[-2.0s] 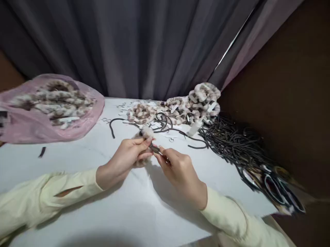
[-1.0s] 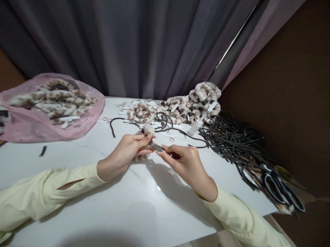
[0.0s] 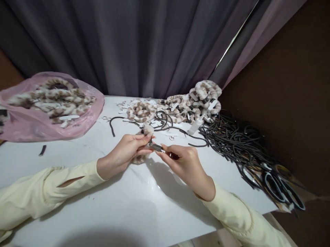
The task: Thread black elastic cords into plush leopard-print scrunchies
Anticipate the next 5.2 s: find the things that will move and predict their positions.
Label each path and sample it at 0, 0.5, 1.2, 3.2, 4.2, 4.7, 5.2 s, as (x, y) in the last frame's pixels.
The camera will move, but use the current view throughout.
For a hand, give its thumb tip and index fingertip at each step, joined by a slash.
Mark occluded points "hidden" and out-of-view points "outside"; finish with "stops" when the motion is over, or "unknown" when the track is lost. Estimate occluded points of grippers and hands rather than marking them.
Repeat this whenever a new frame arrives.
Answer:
leopard-print plush scrunchie with black joint: (143, 144) (139, 150) stops
right hand: (160, 152)/(166, 160) (160, 152)/(165, 159) (157, 155)/(159, 161) (158, 156)/(157, 152) (159, 153)/(163, 160) (157, 153)/(161, 161) (159, 150)/(166, 158)

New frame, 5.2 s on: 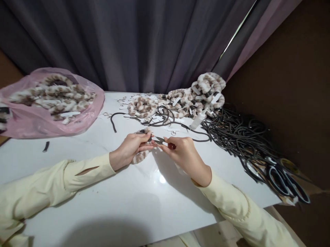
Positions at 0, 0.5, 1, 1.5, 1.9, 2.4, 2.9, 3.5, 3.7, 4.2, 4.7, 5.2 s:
pink-handled thread snips: (167, 144) (164, 145) (163, 143) (162, 144) (162, 144) (160, 143) (157, 141) (159, 141) (159, 140) (162, 140) (161, 141) (158, 142)
left hand: (152, 134)/(153, 137) (152, 134)/(153, 137) (150, 132)/(152, 135) (150, 131)/(152, 135) (151, 131)/(152, 135) (149, 131)/(151, 133) (147, 129)/(149, 131) (147, 131)/(148, 130) (147, 130)/(150, 130) (150, 131)/(153, 134) (150, 132)/(153, 133) (148, 132)/(151, 134)
right hand: (160, 145)/(168, 153) (158, 147)/(163, 153) (157, 144)/(161, 146) (156, 145)/(161, 150) (156, 146)/(161, 150) (155, 144)/(158, 148) (153, 141)/(156, 145) (154, 142)/(158, 146) (154, 141)/(159, 146) (156, 141)/(161, 147) (156, 143)/(161, 148) (153, 142)/(157, 147)

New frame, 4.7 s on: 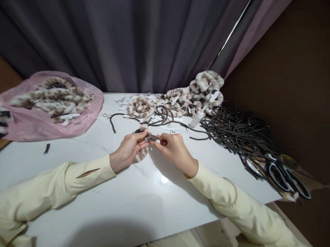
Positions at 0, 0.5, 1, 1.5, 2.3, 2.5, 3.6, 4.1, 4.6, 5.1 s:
right hand: (155, 142)/(160, 148) (152, 142)/(156, 146) (151, 140)/(154, 143) (152, 141)/(156, 145) (156, 140)/(162, 145) (157, 140)/(162, 145) (155, 140)/(160, 145) (155, 141)/(160, 145) (155, 141)/(159, 146) (152, 140)/(155, 143)

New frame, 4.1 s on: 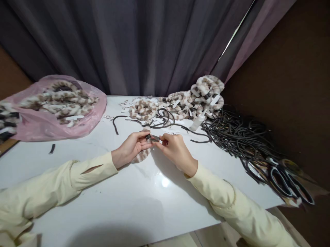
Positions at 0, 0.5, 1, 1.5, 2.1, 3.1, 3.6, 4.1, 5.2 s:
leopard-print plush scrunchie with black joint: (141, 148) (141, 148) (141, 147) (142, 147) (142, 147) (142, 148) (147, 148) (215, 41) hidden
pink-handled thread snips: (162, 141) (162, 143) (157, 141) (162, 142) (162, 143) (166, 142) (210, 167) (230, 174) (222, 169)
left hand: (149, 134)/(151, 133) (151, 131)/(151, 133) (149, 132)/(149, 133) (149, 131)/(151, 133) (150, 132)/(151, 134) (156, 137)/(157, 141) (152, 162)/(155, 155) (222, 64)/(217, 63) (117, 171)/(105, 180)
right hand: (157, 143)/(161, 147) (156, 143)/(160, 148) (154, 142)/(156, 145) (157, 143)/(161, 147) (157, 144)/(161, 148) (159, 146)/(166, 149) (199, 168)/(204, 171) (220, 168)/(219, 169) (213, 164)/(212, 162)

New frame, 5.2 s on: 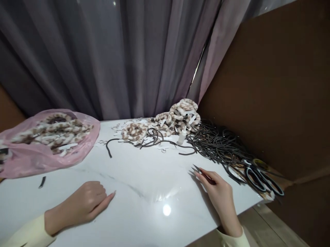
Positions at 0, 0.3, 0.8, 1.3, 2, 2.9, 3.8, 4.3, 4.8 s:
coiled bunch of leopard-print plush strips: (134, 132) (134, 132) (134, 132) (134, 132) (133, 132) (137, 131) (122, 159) (114, 177) (116, 182)
left hand: (112, 194)/(99, 207) (113, 187)/(99, 199) (112, 185)/(99, 197) (112, 184)/(99, 198) (111, 184)/(98, 198) (111, 184)/(99, 197) (96, 151)/(105, 160) (104, 165)/(109, 161) (104, 168)/(106, 161)
right hand: (197, 173)/(198, 171) (196, 173)/(197, 171) (196, 172)/(196, 170) (201, 161)/(198, 157) (127, 124)/(129, 120) (128, 125)/(127, 121) (113, 153)/(111, 154) (109, 157)/(103, 154) (113, 163)/(105, 154)

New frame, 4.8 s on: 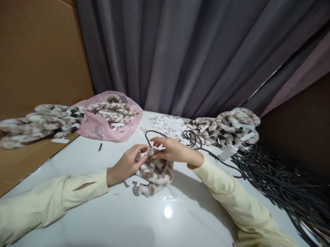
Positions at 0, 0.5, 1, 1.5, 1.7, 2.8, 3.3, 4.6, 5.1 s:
coiled bunch of leopard-print plush strips: (152, 172) (161, 186) (157, 181) (157, 182) (156, 180) (153, 175) (152, 176) (152, 180) (152, 182)
left hand: (147, 156)/(149, 150) (157, 166)/(156, 168) (153, 159)/(155, 165) (154, 162)/(158, 156) (155, 160)/(155, 159) (155, 158)/(150, 164) (154, 161)/(154, 156) (155, 163)/(148, 164) (155, 161)/(150, 162)
right hand: (155, 155)/(149, 143) (171, 152)/(162, 155) (160, 162)/(154, 164) (159, 164)/(157, 164) (161, 157)/(160, 159) (158, 166)/(161, 167) (161, 173)/(160, 171) (158, 170)/(151, 165) (158, 169)/(156, 168)

